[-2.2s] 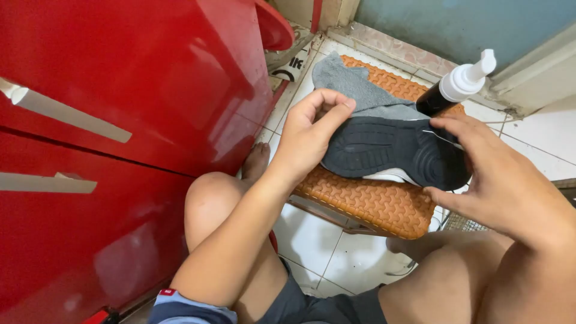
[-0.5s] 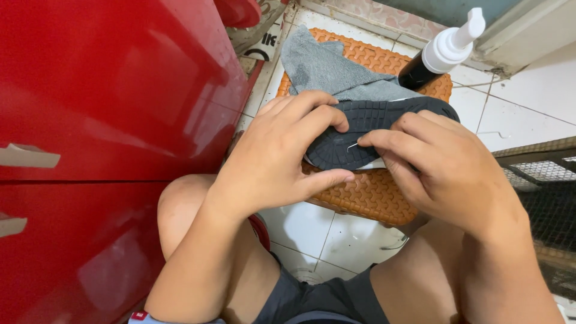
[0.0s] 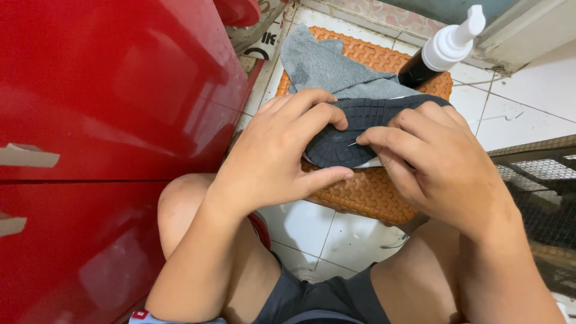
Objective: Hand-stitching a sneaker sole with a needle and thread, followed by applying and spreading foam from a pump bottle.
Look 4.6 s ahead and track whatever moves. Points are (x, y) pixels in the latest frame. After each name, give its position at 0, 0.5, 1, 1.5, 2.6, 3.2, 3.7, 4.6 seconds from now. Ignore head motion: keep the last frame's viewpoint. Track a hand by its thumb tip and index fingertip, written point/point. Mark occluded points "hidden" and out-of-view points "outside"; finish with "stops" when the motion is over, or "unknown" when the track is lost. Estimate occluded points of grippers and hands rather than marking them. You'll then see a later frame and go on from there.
black and white sneaker: (371, 122) (371, 122) (369, 121) (368, 123) (367, 122) (367, 124) (370, 123) (371, 136)
thin hooked metal needle: (355, 143) (354, 145) (355, 141) (355, 144) (355, 141) (353, 145) (356, 142) (381, 117)
left hand: (354, 175)/(340, 131) (354, 177)/(343, 133) (353, 177)/(344, 131) (351, 179)/(346, 134) (351, 174)/(346, 131) (350, 175)/(348, 133) (351, 175)/(350, 135) (350, 128)/(351, 125)
right hand: (383, 144)/(363, 142) (376, 146)/(361, 143) (379, 144)/(361, 140) (377, 145)/(360, 143) (386, 141)/(364, 138) (381, 143)/(359, 142) (375, 143)/(361, 142) (399, 123)/(387, 115)

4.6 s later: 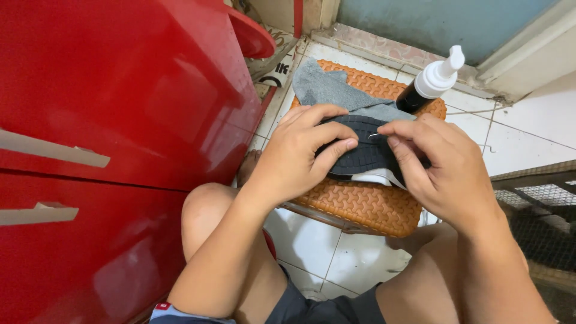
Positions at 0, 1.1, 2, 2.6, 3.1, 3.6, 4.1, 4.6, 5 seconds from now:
black and white sneaker: (369, 149) (355, 148) (349, 152) stops
thin hooked metal needle: (378, 134) (341, 164) (335, 169) stops
left hand: (351, 142)/(352, 140) (349, 199)/(354, 124) (349, 194)/(353, 125) stops
right hand: (394, 139)/(383, 132) (349, 170)/(345, 163) (351, 171)/(341, 169) stops

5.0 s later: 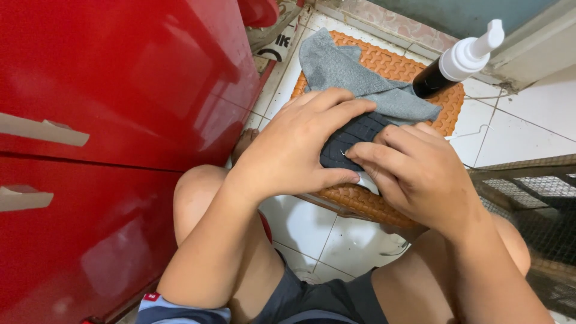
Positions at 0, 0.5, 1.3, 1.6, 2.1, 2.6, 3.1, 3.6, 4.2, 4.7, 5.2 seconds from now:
black and white sneaker: (363, 139) (363, 138) (363, 138) (364, 134) (382, 155) (387, 150) (382, 150) (387, 155) (386, 151) (382, 153) (382, 153)
thin hooked metal needle: (346, 155) (346, 155) (346, 154) (351, 147) (399, 128) (412, 122) (397, 129) (398, 125) (403, 121) (408, 118) (399, 115)
left hand: (358, 184)/(373, 108) (357, 183)/(372, 108) (358, 182)/(373, 108) (366, 187)/(375, 107) (365, 126)/(365, 130) (366, 112)/(378, 109) (354, 95)/(372, 87) (382, 121)/(375, 118) (380, 115)/(376, 115) (376, 109)/(348, 119) (347, 79)/(359, 69)
right hand: (367, 157)/(353, 155) (365, 157)/(352, 155) (364, 156)/(352, 154) (364, 150)/(359, 146) (412, 135)/(411, 125) (430, 129)/(425, 123) (417, 138)/(406, 130) (409, 132)/(407, 124) (418, 129)/(413, 122) (421, 124)/(417, 117) (418, 124)/(410, 119)

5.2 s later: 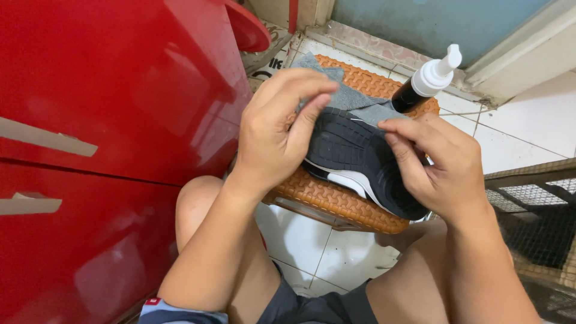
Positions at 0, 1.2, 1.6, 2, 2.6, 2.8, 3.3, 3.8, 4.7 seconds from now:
black and white sneaker: (358, 159) (365, 158) (362, 158) (363, 170) (357, 173) stops
thin hooked metal needle: (374, 126) (387, 126) (387, 127) (385, 130) (356, 145) (353, 145) (356, 147) stops
left hand: (323, 95)/(334, 87) (346, 188)/(351, 105) (333, 191)/(350, 110) (332, 202)/(353, 124) (334, 124)/(345, 116) (333, 122)/(344, 116) (334, 126)/(344, 120) stops
right hand: (392, 134)/(384, 129) (408, 131)/(393, 123) (408, 133)/(393, 126) (407, 136)/(392, 129) (386, 149)/(365, 143) stops

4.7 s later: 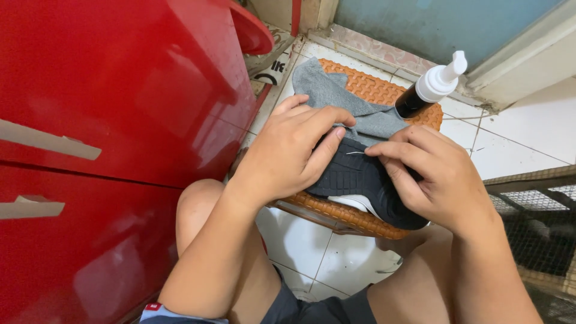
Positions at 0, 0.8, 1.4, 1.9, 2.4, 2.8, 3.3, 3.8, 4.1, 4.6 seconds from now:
thin hooked metal needle: (361, 153) (361, 151) (360, 152) (356, 152) (356, 152) (357, 153) (364, 145) (374, 126) (357, 144) (351, 146)
left hand: (339, 130)/(350, 126) (338, 131)/(349, 127) (339, 131)/(348, 127) (339, 130)/(349, 125) (338, 129)/(350, 126) (338, 129)/(349, 127) (355, 144)/(353, 139) (347, 125)/(335, 132) (322, 99)/(299, 119) (329, 110)/(336, 99)
right hand: (391, 156)/(369, 152) (390, 154)/(370, 152) (391, 155)/(368, 152) (389, 156)/(364, 152) (384, 155)/(364, 152) (385, 154)/(366, 154) (387, 147)/(370, 145) (406, 132)/(384, 126) (386, 149)/(364, 141) (381, 148)/(355, 144)

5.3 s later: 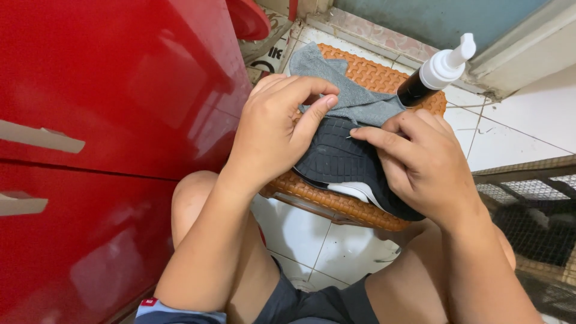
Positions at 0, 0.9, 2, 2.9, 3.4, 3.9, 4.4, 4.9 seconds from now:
thin hooked metal needle: (350, 137) (350, 136) (351, 133) (361, 119) (362, 119) (364, 119) (359, 122) (357, 125)
left hand: (333, 99)/(334, 97) (333, 101)/(335, 98) (334, 102)/(335, 97) (355, 124)/(348, 125) (323, 84)/(320, 96) (329, 88)/(318, 107) (340, 101)/(337, 101) (341, 101)/(330, 110)
right hand: (385, 138)/(355, 134) (382, 138)/(354, 134) (389, 133)/(357, 130) (389, 127)/(369, 117) (400, 122)/(379, 110) (395, 126)/(373, 114) (389, 129)/(367, 121) (383, 132)/(364, 122)

